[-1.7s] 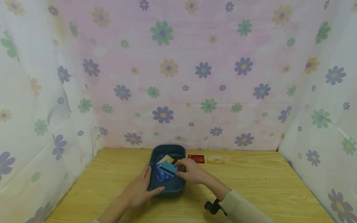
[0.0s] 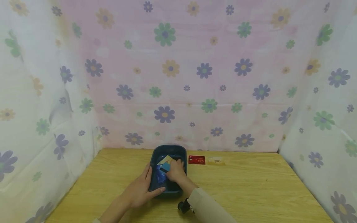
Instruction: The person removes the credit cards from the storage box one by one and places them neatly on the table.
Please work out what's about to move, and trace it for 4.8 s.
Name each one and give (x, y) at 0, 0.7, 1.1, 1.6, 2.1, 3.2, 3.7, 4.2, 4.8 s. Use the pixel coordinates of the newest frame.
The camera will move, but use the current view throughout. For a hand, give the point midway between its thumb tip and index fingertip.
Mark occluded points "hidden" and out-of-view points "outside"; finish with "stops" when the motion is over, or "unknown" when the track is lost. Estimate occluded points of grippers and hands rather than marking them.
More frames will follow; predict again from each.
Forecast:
light blue card with black stripe: (166, 168) (165, 167) (163, 167) (163, 166) (162, 165) (168, 162) (174, 162) (178, 162) (184, 163)
right hand: (166, 171) (164, 168) (163, 168) (163, 161) (162, 160) (169, 158) (175, 157) (180, 157) (185, 158)

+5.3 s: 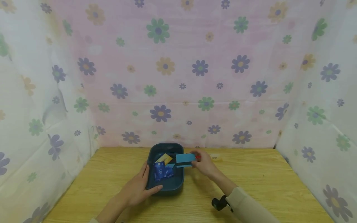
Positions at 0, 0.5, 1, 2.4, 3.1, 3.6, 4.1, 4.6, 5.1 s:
light blue card with black stripe: (186, 160) (201, 160) (216, 160) (231, 158) stops
right hand: (187, 158) (203, 157) (218, 156) (234, 155) (231, 155) stops

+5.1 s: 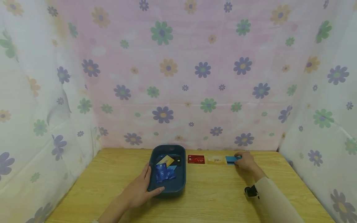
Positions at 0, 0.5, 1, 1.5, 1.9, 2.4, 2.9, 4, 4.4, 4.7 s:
right hand: (232, 159) (232, 159) (230, 156) (221, 160) (211, 163) (196, 166) (178, 168) (159, 171) stops

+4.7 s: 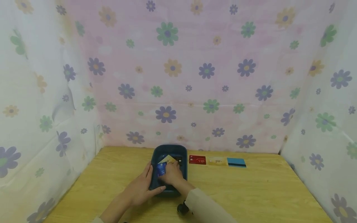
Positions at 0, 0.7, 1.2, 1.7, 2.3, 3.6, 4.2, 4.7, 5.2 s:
dark blue VIP card: (162, 169) (162, 168) (162, 165) (163, 165) (162, 166) (169, 166) (178, 165) (186, 166) (195, 166)
right hand: (160, 172) (160, 169) (162, 163) (163, 162) (162, 162) (167, 161) (178, 161) (185, 162) (193, 163)

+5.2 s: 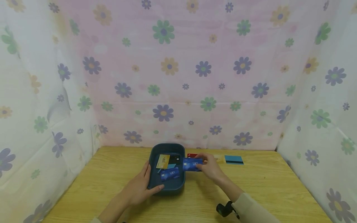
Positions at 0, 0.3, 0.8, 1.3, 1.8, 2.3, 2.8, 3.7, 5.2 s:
dark blue VIP card: (193, 164) (198, 167) (199, 169) (196, 168) (195, 168) (195, 168) (194, 169) (195, 169) hidden
right hand: (191, 162) (197, 164) (198, 166) (195, 165) (195, 165) (194, 166) (195, 167) (194, 166) (174, 167)

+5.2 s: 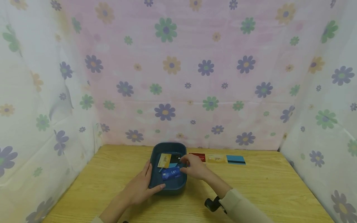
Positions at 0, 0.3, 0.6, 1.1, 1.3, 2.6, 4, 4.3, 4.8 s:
dark blue VIP card: (171, 173) (171, 173) (171, 173) (165, 174) (165, 174) (161, 176) (162, 175) (163, 174) (167, 171)
right hand: (176, 166) (169, 169) (163, 172) (165, 171) (165, 171) (166, 173) (163, 169) (163, 169) (167, 167)

